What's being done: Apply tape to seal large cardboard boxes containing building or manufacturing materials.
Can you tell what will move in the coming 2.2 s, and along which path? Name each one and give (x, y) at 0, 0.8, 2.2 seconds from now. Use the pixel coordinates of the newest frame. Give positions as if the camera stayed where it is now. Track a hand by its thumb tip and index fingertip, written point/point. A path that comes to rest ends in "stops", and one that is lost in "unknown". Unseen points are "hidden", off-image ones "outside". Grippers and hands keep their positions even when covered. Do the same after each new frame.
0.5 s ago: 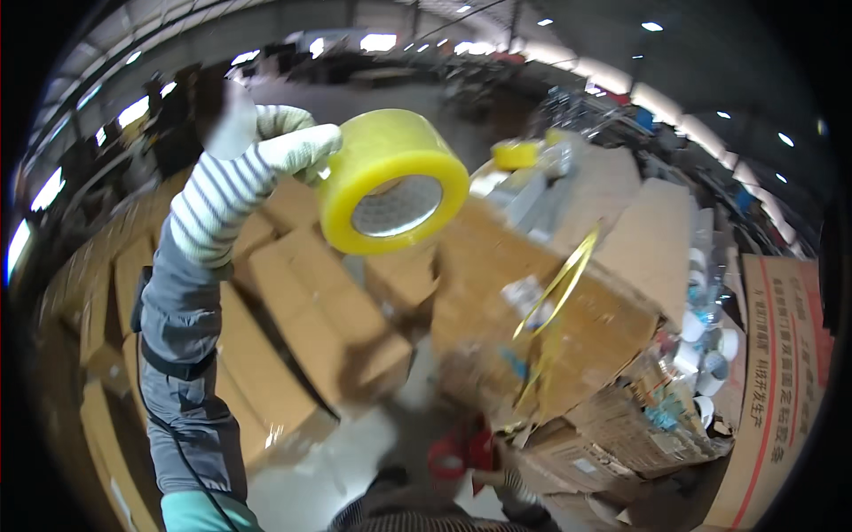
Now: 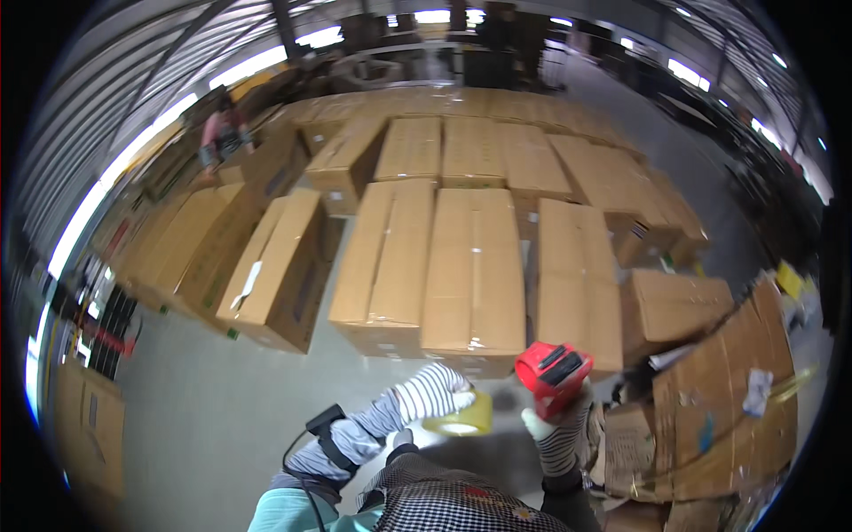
yellow packing tape roll: (458, 414) (221, 276) (220, 210)
red tape dispenser: (552, 376) (243, 304) (230, 216)
left hand: (471, 397)/(463, 397) (201, 288)/(204, 290) (213, 209)/(215, 211)
right hand: (522, 414)/(570, 377) (255, 319)/(243, 290) (230, 222)/(230, 217)

